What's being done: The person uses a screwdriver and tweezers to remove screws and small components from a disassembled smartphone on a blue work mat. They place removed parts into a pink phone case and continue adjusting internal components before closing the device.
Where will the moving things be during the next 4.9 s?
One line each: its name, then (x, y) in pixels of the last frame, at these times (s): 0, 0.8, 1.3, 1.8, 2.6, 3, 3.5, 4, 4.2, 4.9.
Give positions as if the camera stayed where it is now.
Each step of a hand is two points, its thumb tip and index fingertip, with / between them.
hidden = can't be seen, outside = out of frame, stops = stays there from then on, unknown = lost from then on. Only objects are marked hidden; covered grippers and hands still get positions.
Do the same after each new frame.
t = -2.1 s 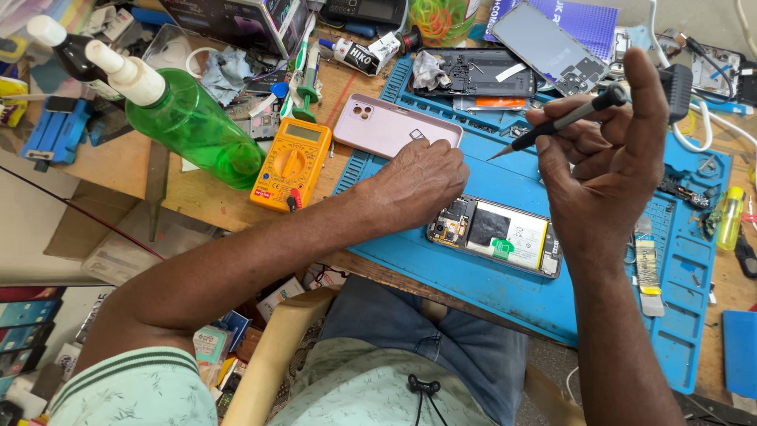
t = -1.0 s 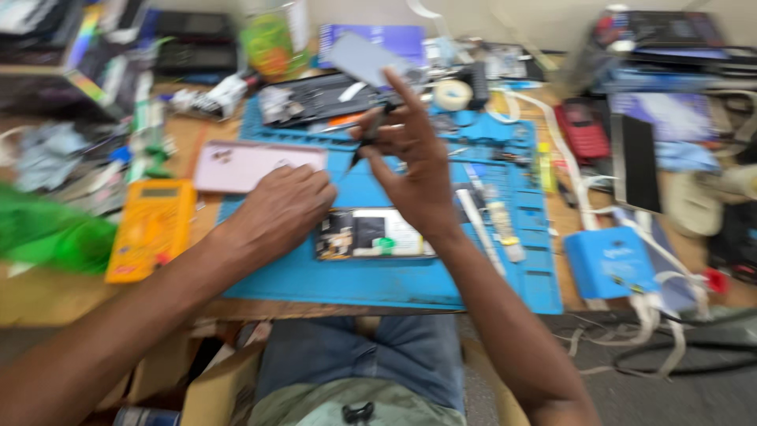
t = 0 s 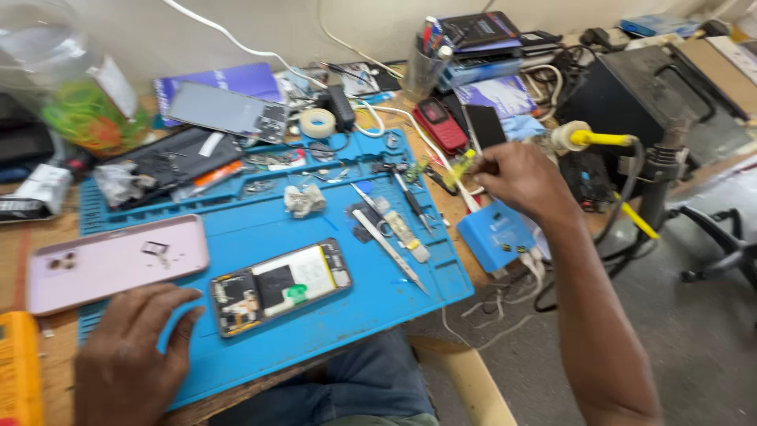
black and silver precision screwdriver: (409, 196) (406, 165) (259, 214) (200, 260) (174, 276) (169, 281) (164, 275) (165, 281) stops
small yellow-handled screwdriver: (460, 168) hidden hidden (384, 217) stops
left hand: (203, 310)/(196, 291) (217, 343)/(183, 303) (234, 354)/(186, 296) (225, 356)/(168, 285) (185, 299)/(157, 243) (217, 292)/(181, 253) (189, 288)/(181, 230) (210, 295)/(195, 254) (215, 295)/(190, 252) (207, 300)/(188, 252)
right hand: (483, 176)/(476, 169) (416, 191)/(409, 161) (268, 221)/(267, 137) (219, 279)/(189, 219) (192, 286)/(143, 245) (181, 291)/(138, 250) (175, 290)/(132, 255) (177, 287)/(136, 256) (179, 292)/(139, 260) (183, 295)/(128, 254)

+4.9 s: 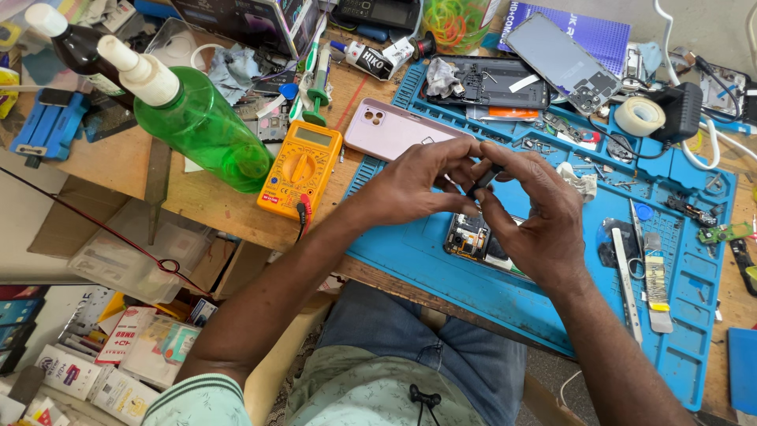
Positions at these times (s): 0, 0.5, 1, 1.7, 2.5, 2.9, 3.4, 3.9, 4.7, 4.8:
black and silver precision screwdriver: (484, 181) (492, 175) (502, 170) (503, 178) (493, 188) (492, 188) (483, 188) (489, 190) (484, 186) (479, 190)
left hand: (475, 212)/(491, 165) (455, 179)/(463, 168) (455, 185)/(459, 177) (448, 263)/(478, 184) (447, 250)/(472, 181) (449, 250)/(474, 180) (468, 205)/(492, 166) (472, 220)/(477, 171) (479, 216)/(493, 159) (473, 221)/(487, 165)
right hand: (474, 197)/(487, 141) (480, 204)/(518, 118) (488, 198)/(536, 112) (487, 207)/(511, 133) (477, 210)/(503, 145) (474, 207)/(501, 148) (473, 207)/(481, 158) (481, 203)/(488, 153) (481, 205)/(479, 158) (479, 207)/(476, 162)

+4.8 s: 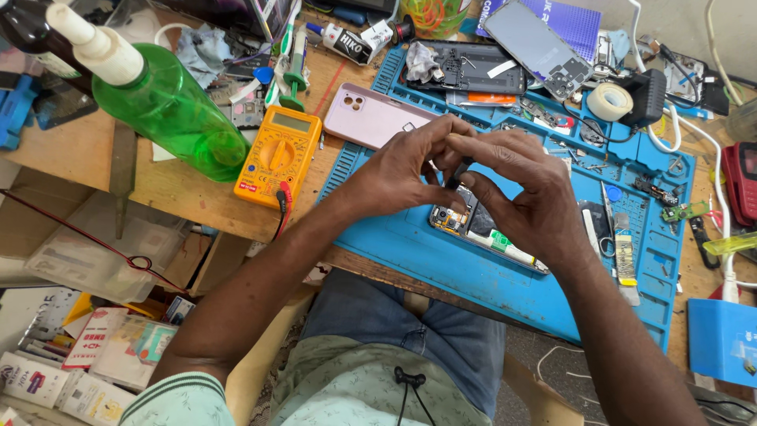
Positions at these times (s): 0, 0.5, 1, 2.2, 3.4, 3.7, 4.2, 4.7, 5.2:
black and silver precision screwdriver: (459, 170) (464, 172) (463, 173) (475, 165) (459, 181) (458, 183) stops
left hand: (454, 203)/(467, 146) (451, 198)/(458, 142) (463, 198)/(478, 159) (426, 172)/(433, 161) (421, 211)/(440, 185) (421, 209)/(435, 189) (441, 212)/(462, 161) (445, 220)/(459, 154) (449, 216)/(453, 153)
right hand: (459, 188)/(455, 141) (454, 191)/(461, 135) (452, 191)/(458, 144) (465, 186)/(491, 110) (450, 199)/(465, 135) (444, 204)/(460, 144) (442, 214)/(449, 157) (446, 202)/(447, 157) (453, 203)/(455, 153)

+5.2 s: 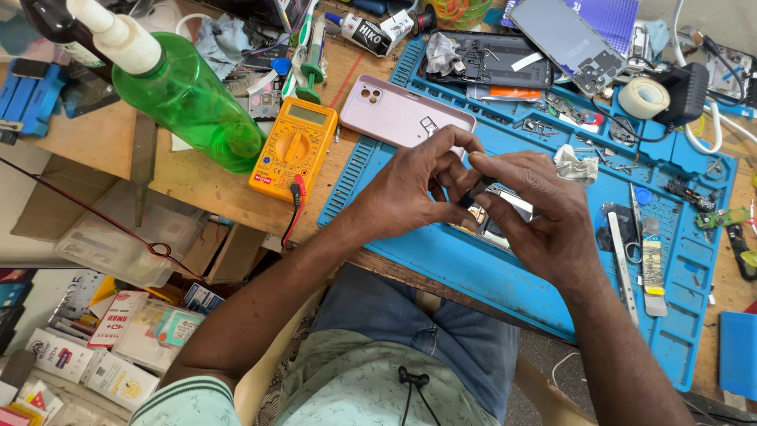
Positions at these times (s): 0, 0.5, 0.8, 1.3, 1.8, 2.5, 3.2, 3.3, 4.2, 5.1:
black and silver precision screwdriver: (478, 189) (479, 188) (475, 188) (478, 191) (474, 193) (485, 202) (476, 199) (486, 194) (506, 205) (489, 197)
left hand: (466, 216)/(473, 152) (465, 217)/(488, 164) (464, 219)/(488, 163) (468, 220)/(494, 168) (459, 221)/(470, 175) (435, 204)/(445, 188) (436, 207)/(448, 192) (437, 207)/(448, 194) (444, 232)/(468, 178) (485, 224)/(514, 160)
right hand: (472, 204)/(477, 153) (467, 209)/(472, 160) (466, 209)/(470, 157) (465, 213)/(473, 154) (464, 211)/(479, 140) (469, 221)/(486, 151) (474, 216)/(494, 146) (474, 212)/(508, 141) (487, 219)/(529, 157) (484, 208)/(492, 156)

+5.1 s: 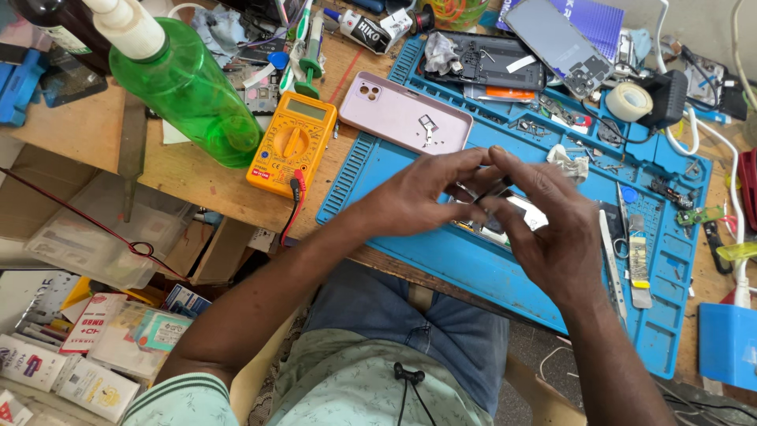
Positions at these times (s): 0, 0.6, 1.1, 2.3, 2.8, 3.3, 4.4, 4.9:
black and silver precision screwdriver: (494, 193) (498, 195) (498, 193) (502, 196) (506, 196) (490, 195) (498, 198) (521, 198)
left hand: (489, 220)/(518, 157) (482, 216)/(517, 160) (484, 225)/(511, 164) (453, 201)/(461, 186) (447, 231)/(477, 171) (444, 226)/(473, 176) (465, 219)/(492, 168) (457, 206)/(458, 197)
right hand: (488, 204)/(498, 153) (491, 203)/(506, 151) (485, 207)/(504, 155) (487, 216)/(536, 147) (486, 215)/(544, 149) (474, 214)/(507, 157) (483, 214)/(515, 155) (497, 214)/(566, 157)

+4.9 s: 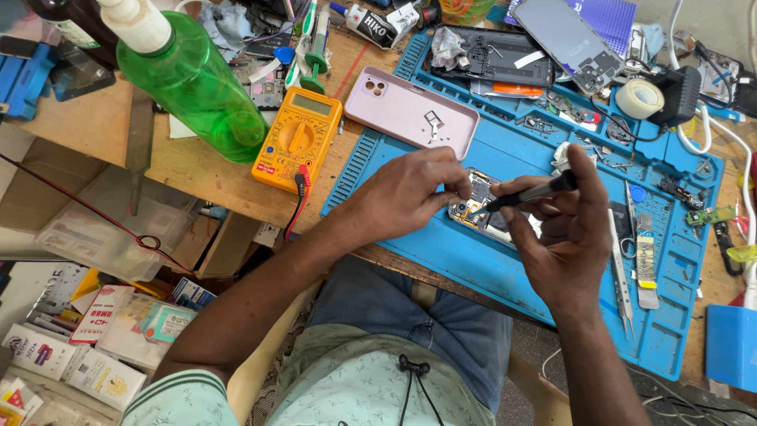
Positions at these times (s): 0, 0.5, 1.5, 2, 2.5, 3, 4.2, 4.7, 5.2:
black and silver precision screwdriver: (526, 194) (619, 236) (627, 267) (617, 263) (616, 263) (614, 260) (640, 267) (632, 254) (637, 255)
opened smartphone with exposed battery: (503, 214) (528, 224) (559, 229) (558, 228) (558, 230) (554, 230) (678, 267) stops
left hand: (462, 203)/(463, 194) (463, 210)/(467, 211) (481, 219)/(478, 212) (478, 216)/(478, 211) (479, 216)/(474, 205) (479, 217)/(477, 207) (429, 209)/(449, 208) unknown
right hand: (502, 211)/(572, 152) (592, 241)/(715, 219) (603, 268)/(714, 254) (592, 267)/(698, 252) (592, 267)/(698, 252) (588, 266)/(693, 247) (615, 280)/(687, 244) (598, 269)/(673, 235) (606, 269)/(679, 232)

